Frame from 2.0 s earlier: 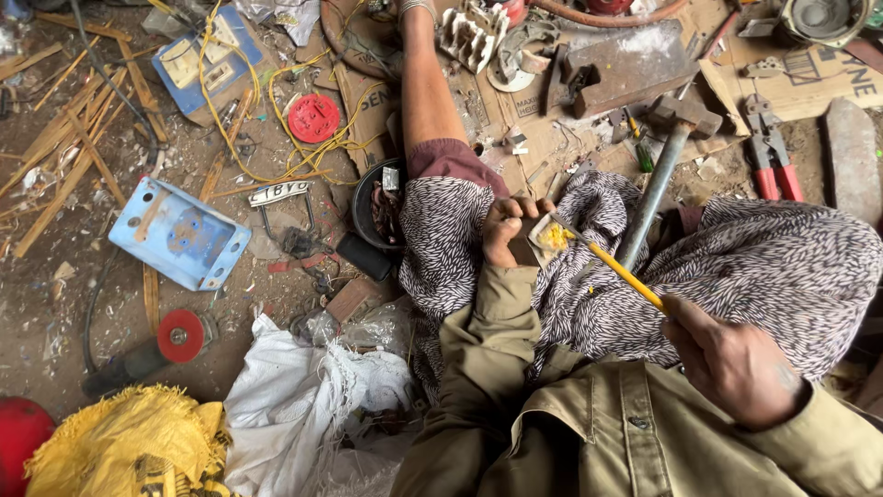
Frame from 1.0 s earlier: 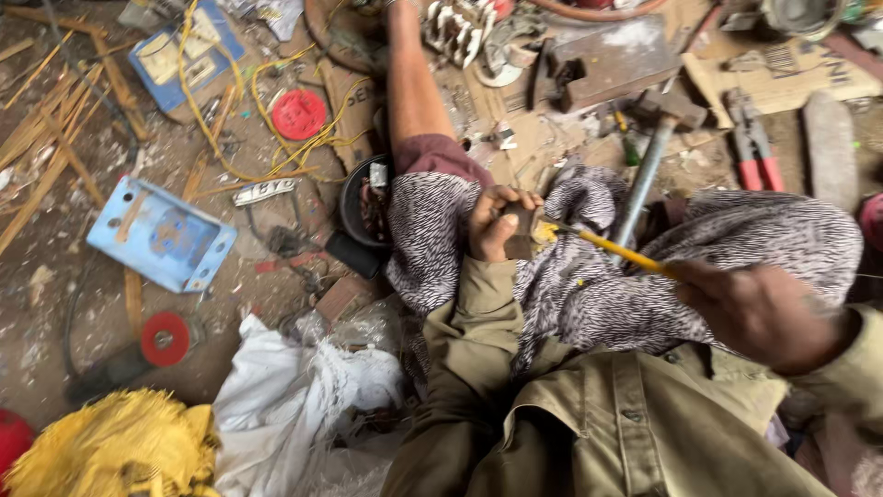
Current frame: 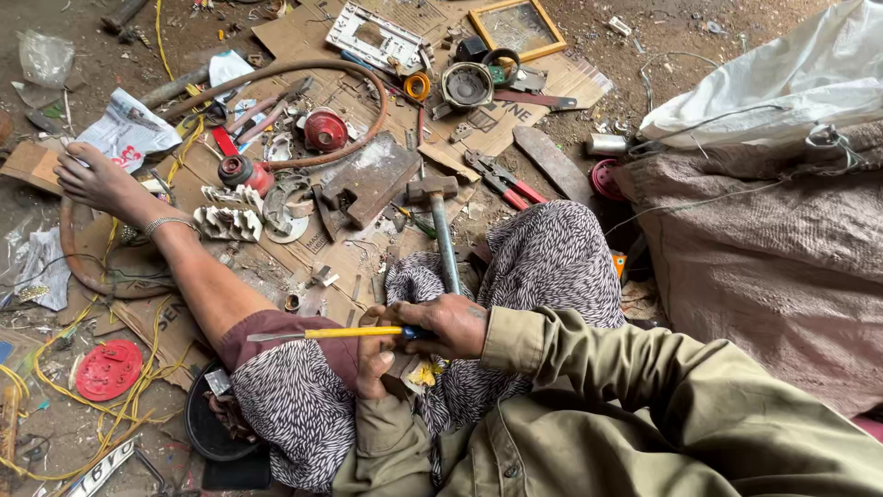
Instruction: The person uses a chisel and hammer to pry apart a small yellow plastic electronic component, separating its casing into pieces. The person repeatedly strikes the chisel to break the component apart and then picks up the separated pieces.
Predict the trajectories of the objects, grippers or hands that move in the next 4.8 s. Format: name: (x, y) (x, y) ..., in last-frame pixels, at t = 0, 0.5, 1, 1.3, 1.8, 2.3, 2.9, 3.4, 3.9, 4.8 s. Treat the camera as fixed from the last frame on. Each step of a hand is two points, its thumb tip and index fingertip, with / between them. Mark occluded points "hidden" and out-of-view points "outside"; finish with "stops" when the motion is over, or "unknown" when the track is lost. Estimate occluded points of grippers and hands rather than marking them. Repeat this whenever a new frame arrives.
yellow screwdriver with blue handle: (352, 331) (344, 369) (381, 291) (450, 332) (481, 319) (417, 359) (384, 366) (392, 327) (394, 295) (383, 326)
small yellow and metal electronic component: (413, 371) (397, 397) (395, 356) (375, 371) (388, 369) (350, 355) (332, 343) (354, 335) (369, 337) (345, 348)
left hand: (400, 315)/(398, 283) (415, 315)/(416, 278) (368, 347)/(368, 319) (341, 364)/(343, 335) (369, 354)/(370, 326) (308, 356)/(299, 332) (297, 345)/(296, 340) (345, 341)/(319, 310) (369, 336)/(330, 300) (323, 333)/(305, 322)
right hand: (413, 352)/(384, 307) (414, 366)/(392, 346) (422, 302)/(412, 282) (503, 342)/(473, 323) (534, 313)/(514, 311) (468, 380)/(451, 358) (419, 395)/(406, 372) (442, 345)/(421, 331) (413, 270)/(407, 267) (431, 322)/(409, 324)

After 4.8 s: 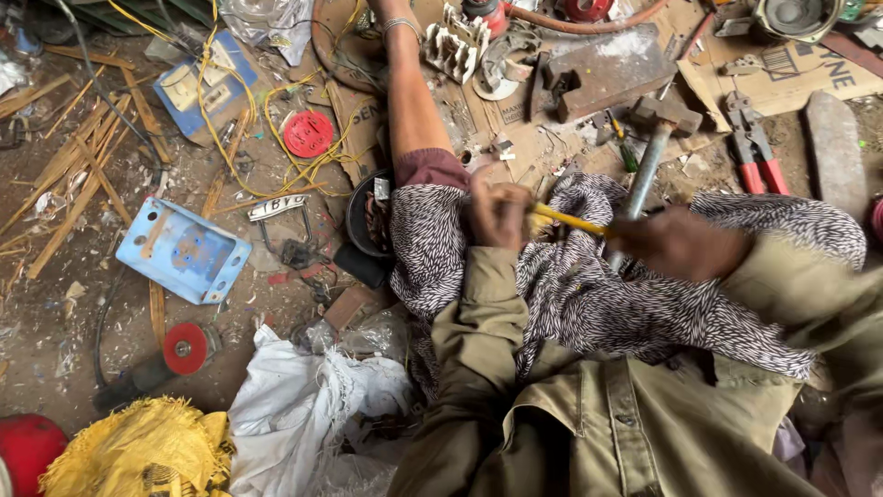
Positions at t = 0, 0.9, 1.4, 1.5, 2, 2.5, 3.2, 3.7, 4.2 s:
yellow screwdriver with blue handle: (571, 221) (625, 238) (622, 235) (604, 233) (558, 231) (623, 158) (605, 272) (587, 264) (588, 184)
small yellow and metal electronic component: (524, 218) (529, 225) (538, 229) (538, 228) (518, 221) (556, 231) (513, 213) (512, 208) (531, 216)
left hand: (517, 193)/(502, 173) (496, 200)/(507, 179) (509, 204)/(513, 180) (507, 201)/(515, 179) (489, 185)/(486, 170) (540, 196)/(533, 173) (481, 195)/(502, 190) (476, 195)/(500, 191) (512, 212)/(514, 200)
right hand: (622, 246)/(598, 234) (684, 283)/(657, 245) (681, 278)/(653, 238) (656, 278)/(639, 245) (589, 267)/(588, 256) (681, 193)/(666, 160) (647, 313)/(640, 285) (619, 303)/(614, 276) (561, 274)/(577, 204)

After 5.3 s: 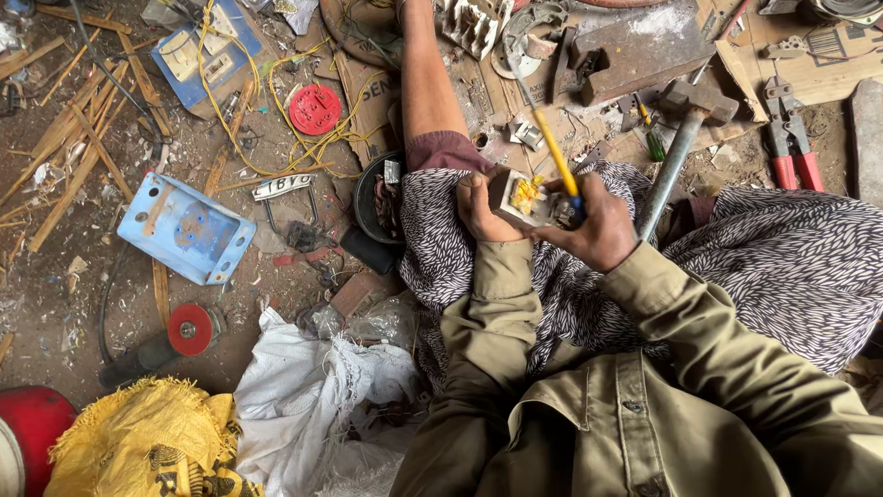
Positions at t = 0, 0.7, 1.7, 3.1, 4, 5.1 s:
yellow screwdriver with blue handle: (555, 152) (556, 145) (592, 132) (554, 151) (542, 162) (582, 129)
small yellow and metal electronic component: (520, 197) (517, 196) (546, 205) (540, 208) (542, 208) (542, 199)
left hand: (471, 180)/(484, 178) (473, 175)/(487, 175) (526, 189)/(520, 190) (499, 178)/(507, 181) (508, 182)/(509, 185) (508, 181)/(508, 184)
right hand: (534, 237)/(564, 191) (522, 231)/(560, 187) (555, 227)/(587, 177) (550, 238)/(574, 189) (549, 240)/(575, 190) (538, 223)/(574, 169)

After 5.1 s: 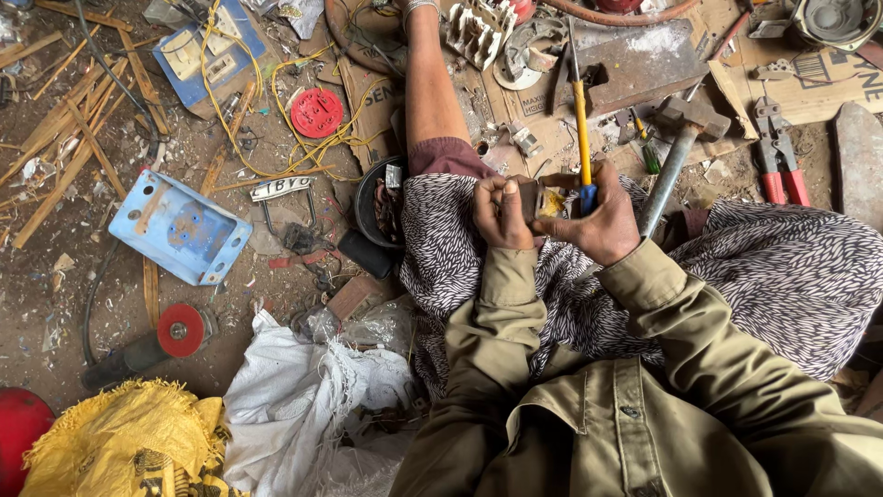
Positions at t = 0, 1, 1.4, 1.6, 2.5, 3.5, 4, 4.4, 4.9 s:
yellow screwdriver with blue handle: (582, 134) (574, 144) (667, 193) (557, 227) (579, 141) (553, 158) (607, 223) (606, 252) (611, 251)
small yellow and metal electronic component: (542, 202) (537, 206) (524, 194) (525, 195) (540, 189) (532, 207) (512, 194) (514, 194) (521, 195)
left hand: (509, 184)/(508, 187) (503, 175)/(514, 186) (478, 180)/(509, 175) (485, 189)/(519, 181) (501, 190)/(504, 175) (548, 139)/(556, 124) (469, 179)/(509, 170) (472, 180)/(514, 171) (477, 180)/(517, 173)
right hand: (538, 226)/(574, 173) (543, 237)/(581, 191) (656, 248)/(661, 239) (575, 271)/(580, 265) (544, 228)/(580, 184) (537, 244)/(570, 193) (642, 273)/(645, 239) (644, 299)/(639, 266) (649, 299)/(644, 266)

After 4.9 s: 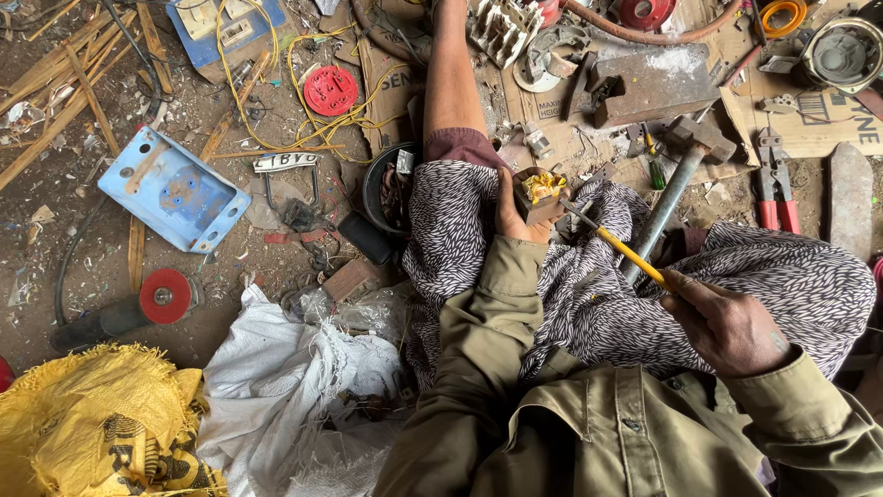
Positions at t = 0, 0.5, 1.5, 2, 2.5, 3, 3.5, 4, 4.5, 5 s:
yellow screwdriver with blue handle: (631, 255) (636, 256) (599, 251) (595, 272) (632, 238) (564, 162) (592, 147) (615, 142) (640, 137) (652, 56)
small yellow and metal electronic component: (541, 193) (543, 194) (529, 190) (539, 195) (523, 193) (543, 199) (553, 198) (561, 202) (573, 200) (577, 207)
left hand: (498, 174)/(539, 172) (499, 174)/(539, 172) (490, 180)/(523, 168) (497, 172)/(538, 167) (474, 184)/(492, 168) (503, 184)/(518, 177) (520, 184)/(523, 176) (547, 190)/(546, 178) (558, 182)/(559, 173) (574, 186)/(552, 172)
right hand: (666, 306)/(663, 273) (673, 305)/(670, 271) (624, 296)/(626, 267) (616, 311)/(616, 292) (656, 273)/(687, 266) (546, 238)/(580, 201) (559, 238)/(580, 177) (560, 228)/(601, 189) (579, 216)/(614, 186) (587, 132)/(621, 111)

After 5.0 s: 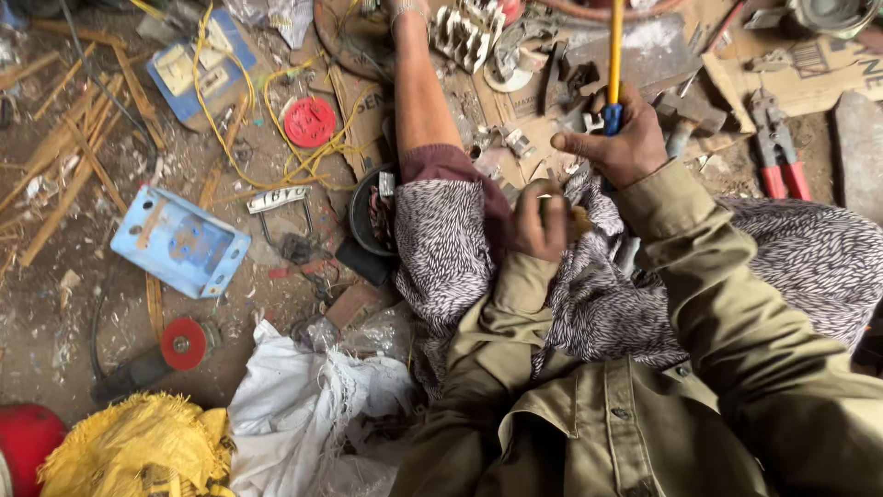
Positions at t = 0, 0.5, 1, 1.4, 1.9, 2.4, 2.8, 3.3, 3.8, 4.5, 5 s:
yellow screwdriver with blue handle: (615, 55) (583, 152) (630, 171) (609, 209) (632, 238) (607, 231) (596, 169) (559, 168) (578, 147) (574, 162) (565, 160)
small yellow and metal electronic component: (557, 214) (541, 204) (522, 201) (530, 193) (534, 214) (542, 219) (563, 227) (551, 225) (547, 223) (547, 218) (543, 217)
left hand: (552, 194)/(530, 182) (501, 183)/(518, 183) (481, 192)/(506, 182) (475, 199)/(503, 184) (498, 203)/(505, 177) (531, 225)/(497, 168) (548, 228)/(527, 176) (521, 219)/(507, 174) (508, 197)/(514, 176) (491, 189)/(512, 180) (488, 190)/(514, 190)
right hand: (560, 138)/(593, 112) (542, 234)/(580, 195) (631, 226)/(634, 209) (600, 272)/(603, 259) (624, 283)/(629, 264) (590, 292)/(619, 250) (565, 246)/(590, 195) (549, 256)/(570, 199) (558, 225)/(587, 181) (548, 249)/(591, 200) (548, 248)/(587, 198)

